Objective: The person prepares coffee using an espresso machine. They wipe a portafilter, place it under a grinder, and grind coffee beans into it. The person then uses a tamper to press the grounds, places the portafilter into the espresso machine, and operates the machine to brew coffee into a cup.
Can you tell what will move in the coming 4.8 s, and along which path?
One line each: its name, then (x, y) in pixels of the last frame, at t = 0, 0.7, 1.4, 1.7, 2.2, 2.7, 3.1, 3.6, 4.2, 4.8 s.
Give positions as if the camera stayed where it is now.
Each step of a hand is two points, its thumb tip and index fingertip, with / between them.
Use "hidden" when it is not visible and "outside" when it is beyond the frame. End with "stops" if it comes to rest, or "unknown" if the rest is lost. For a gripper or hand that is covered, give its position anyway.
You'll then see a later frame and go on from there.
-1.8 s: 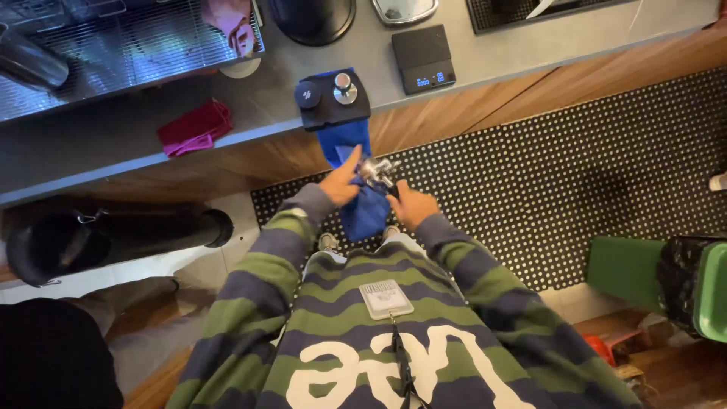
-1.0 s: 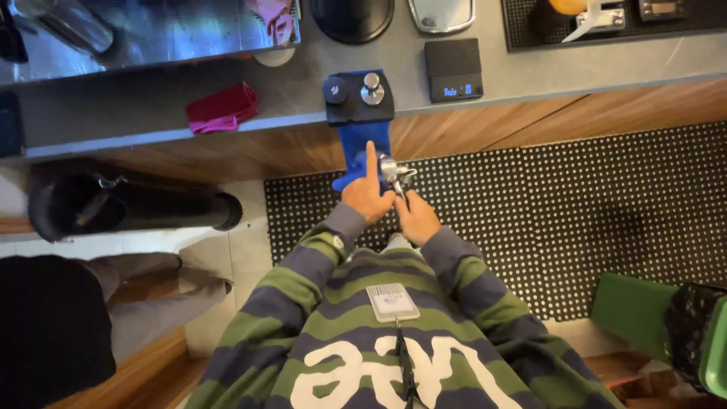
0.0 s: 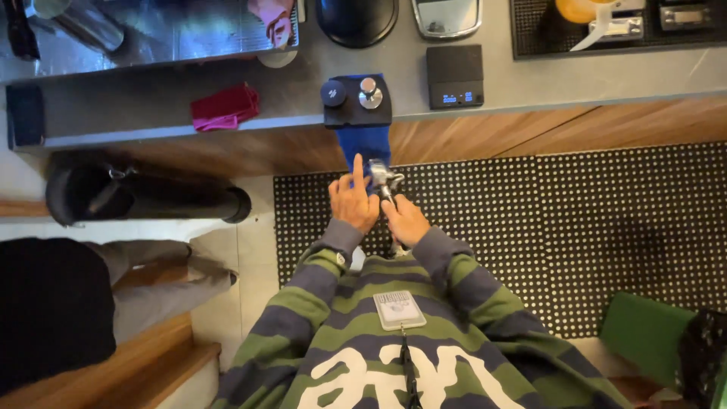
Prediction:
black-handled portafilter: (385, 186) (400, 182) (453, 69) (463, 73) (464, 76) (464, 76) (464, 76) (463, 74) outside outside
blue cloth: (363, 150) (356, 163) hidden hidden hidden hidden hidden hidden hidden hidden
left hand: (369, 197)/(356, 156) (339, 206)/(340, 200) (461, 65)/(448, 58) (471, 67)/(455, 54) outside (392, 12)/outside (465, 26)/outside (454, 79)/(448, 58) outside outside
right hand: (384, 201)/(389, 215) (383, 196)/(386, 205) (494, 103)/(500, 106) (483, 117)/(491, 88) (493, 126)/(493, 98) (488, 121)/(494, 97) (490, 118)/(492, 94) (489, 122)/(492, 97) (482, 55)/(480, 47) outside

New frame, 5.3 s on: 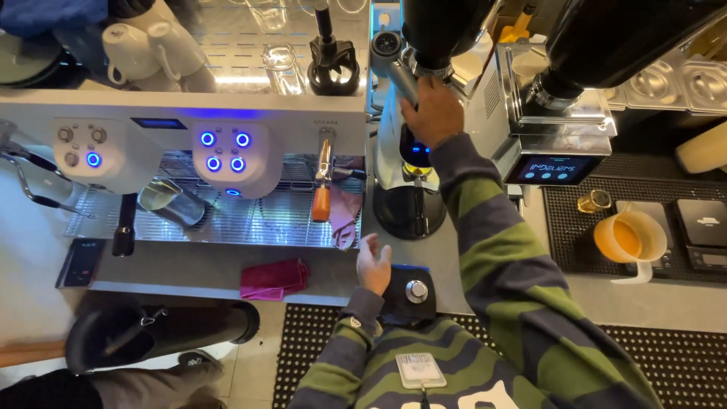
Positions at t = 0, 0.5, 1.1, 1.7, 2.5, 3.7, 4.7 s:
left hand: (387, 246)/(376, 235) (396, 248)/(389, 240) (407, 249)/(403, 243) (409, 195)/(401, 193) (409, 196)/(412, 201) (415, 198)/(416, 214) (487, 229)/(480, 234)
right hand: (401, 103)/(420, 92) (403, 103)/(423, 86) (447, 134)/(452, 122) (420, 318)/(415, 310) (393, 329)/(393, 332) (407, 313)/(396, 292) (393, 283)/(388, 275)

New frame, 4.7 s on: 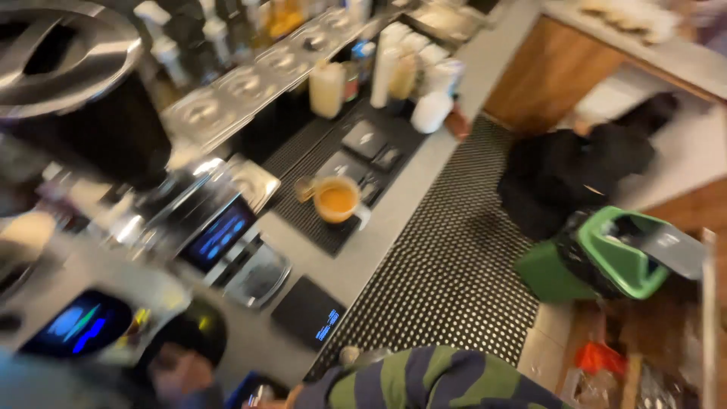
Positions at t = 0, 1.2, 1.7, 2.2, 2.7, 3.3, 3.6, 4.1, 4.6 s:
black-handled portafilter: (145, 335) (126, 355) (136, 351) (130, 353) (127, 357) (135, 343) (132, 345) (125, 358) (139, 339)
left hand: (255, 294)/(260, 298) (174, 326)/(175, 327) (172, 329)/(176, 332) (169, 334)/(177, 335) (168, 335)/(178, 336) (170, 331)/(180, 334) (169, 332)/(178, 333) (169, 332)/(174, 332) (167, 321)/(166, 325)
right hand: (251, 405)/(243, 402) outside outside outside outside outside outside outside outside

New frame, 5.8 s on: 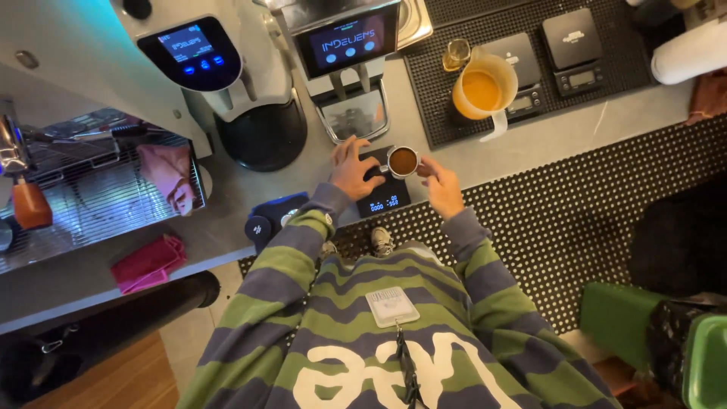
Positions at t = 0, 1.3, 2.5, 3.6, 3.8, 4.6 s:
black-handled portafilter: (390, 166) (350, 220) (292, 258) (287, 266) (292, 267) (299, 256)
silver tamper: (291, 217) (291, 217) (302, 215) (287, 246) (290, 247) (274, 253)
left hand: (385, 180)/(375, 165) (348, 239)/(332, 237) (296, 269)/(285, 270) (289, 278)/(289, 272) (294, 275)/(296, 271) (305, 270)/(305, 265)
right hand: (430, 177)/(419, 158) (391, 161)/(377, 164) (301, 218)/(306, 212) (300, 247)/(302, 232) (303, 247)/(306, 234) (287, 249)/(279, 240)

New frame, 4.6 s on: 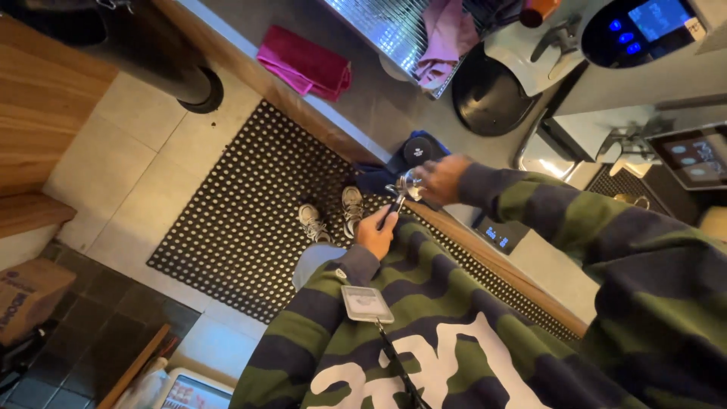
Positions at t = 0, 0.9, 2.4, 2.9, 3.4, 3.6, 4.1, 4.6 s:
black-handled portafilter: (400, 198) (394, 190) (342, 123) (373, 161) (522, 317) (541, 350) (541, 378) (541, 358)
silver tamper: (412, 183) (431, 174) (451, 179) stops
steel pitcher: hidden hidden outside outside (603, 222) (657, 242) (678, 239) (683, 240)
left hand: (396, 213)/(391, 207) (383, 207)/(379, 212) outside outside (597, 197)/(568, 209) (661, 222)/(632, 222) (693, 230)/(678, 218) (701, 243)/(689, 228)
right hand: (421, 191)/(422, 178) (427, 181)/(434, 170) (305, 133)/(308, 132) (335, 174)/(336, 168) (497, 314)/(494, 306) (517, 345)/(514, 338) (522, 366)/(517, 358) (520, 352)/(516, 345)

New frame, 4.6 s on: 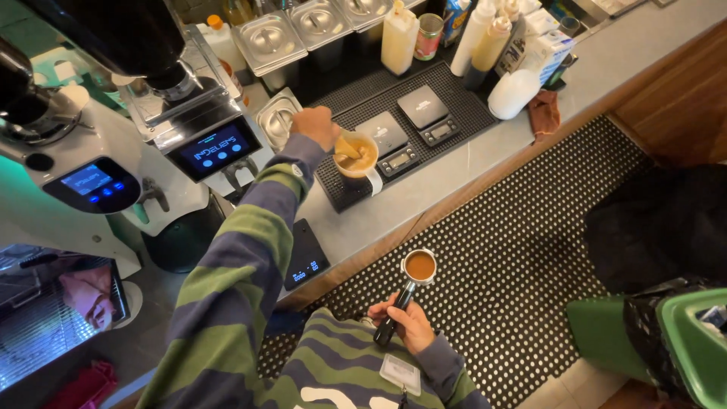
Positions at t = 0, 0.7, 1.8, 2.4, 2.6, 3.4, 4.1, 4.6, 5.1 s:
black-handled portafilter: (410, 285) (397, 283) (269, 301) outside outside outside outside stops
steel pitcher: (333, 134) (332, 119) (105, 309) outside outside outside outside outside outside
left hand: (335, 125)/(325, 127) (360, 153)/(353, 137) (112, 325)/(126, 344) outside outside outside outside outside outside
right hand: (390, 308)/(388, 305) (381, 310)/(379, 308) (273, 340)/(273, 336) outside outside outside outside outside outside

